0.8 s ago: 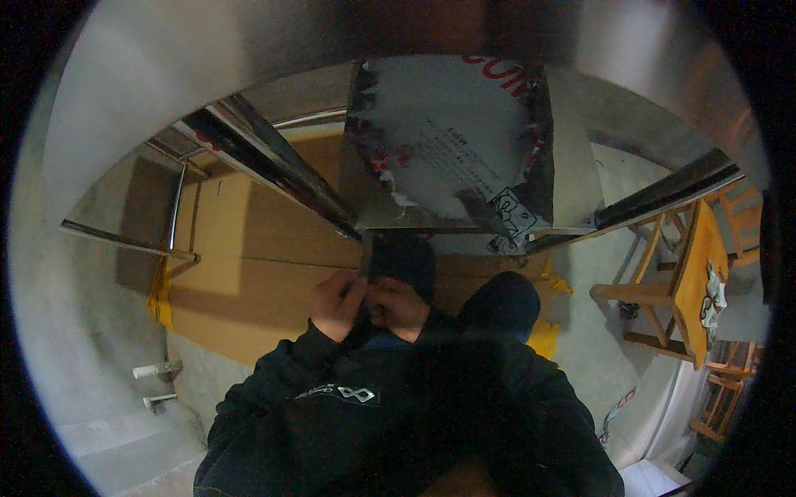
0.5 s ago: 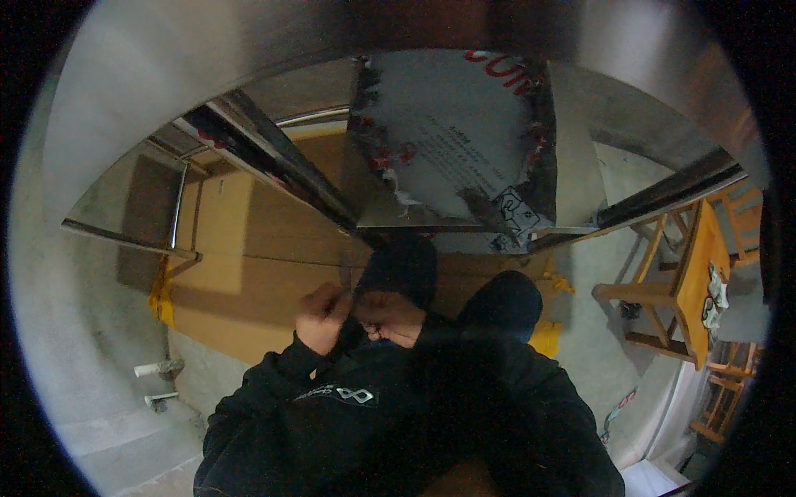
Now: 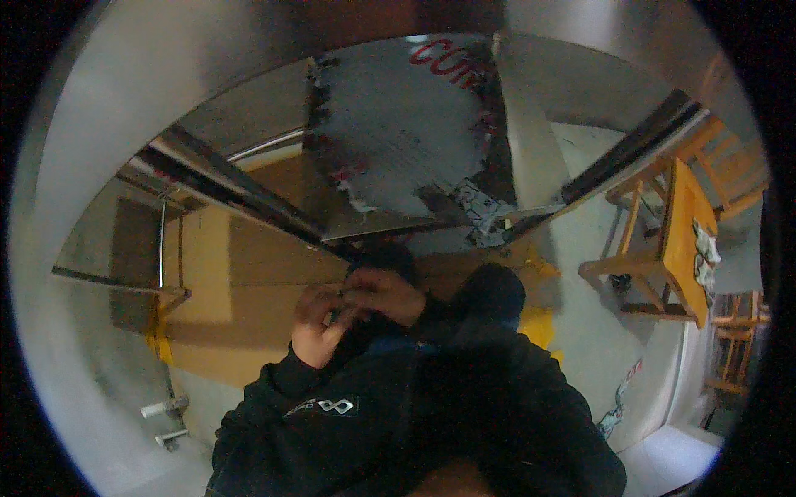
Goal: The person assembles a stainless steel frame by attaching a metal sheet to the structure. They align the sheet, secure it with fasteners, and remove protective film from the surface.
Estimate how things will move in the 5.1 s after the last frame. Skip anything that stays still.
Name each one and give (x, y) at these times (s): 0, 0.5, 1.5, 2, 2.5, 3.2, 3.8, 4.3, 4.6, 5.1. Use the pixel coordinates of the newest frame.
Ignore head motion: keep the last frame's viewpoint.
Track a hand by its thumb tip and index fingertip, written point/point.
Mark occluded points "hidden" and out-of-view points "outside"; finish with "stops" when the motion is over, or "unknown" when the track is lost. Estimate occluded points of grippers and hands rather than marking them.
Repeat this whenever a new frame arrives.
grey protective film with red lettering: (404, 130) (404, 130) (415, 125) (428, 133) (410, 118) (416, 129) (413, 122) (409, 120) (390, 132) (371, 144)
small flat metal scraper: (341, 298) (391, 260) (481, 189) (490, 180) (498, 170) (511, 164) (493, 143) (481, 126) (476, 118) hidden
left hand: (353, 317)/(345, 307) (464, 225)/(485, 214) (469, 211)/(467, 206) (460, 72)/(457, 70) (451, 145)/(447, 143) (518, 204)/(499, 192) (490, 190)/(490, 185) (482, 170)/(487, 169) (474, 170)/(484, 160) (459, 155)/(469, 150)
right hand: (348, 299)/(342, 295) (479, 246)/(472, 237) (488, 218)/(489, 205) (527, 134)/(530, 127) (504, 178)/(504, 166) (514, 171)/(515, 171) (497, 154)/(498, 154) (483, 148)/(480, 148) (480, 136)/(482, 143) (477, 138)/(481, 135)

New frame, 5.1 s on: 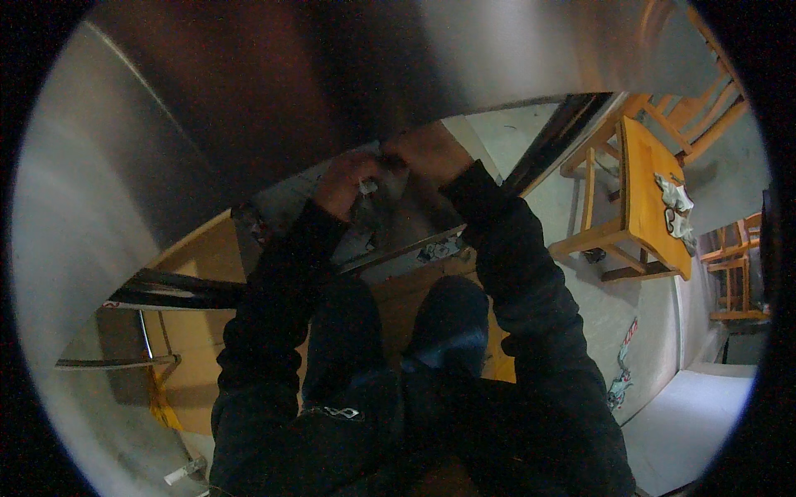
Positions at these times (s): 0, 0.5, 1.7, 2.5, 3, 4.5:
grey protective film with red lettering: (296, 193) (279, 210) (310, 180) (287, 200) (313, 183) hidden
left hand: (378, 186)/(389, 177) (354, 159)/(362, 158) (373, 209)/(367, 206) (368, 185)/(370, 183) (354, 235)/(337, 224) (310, 184)/(298, 182)
right hand: (394, 163)/(399, 157) (388, 159)/(388, 133) (377, 182)/(389, 159) (363, 225)/(365, 171) (363, 217)/(366, 186) (344, 202)/(345, 154)

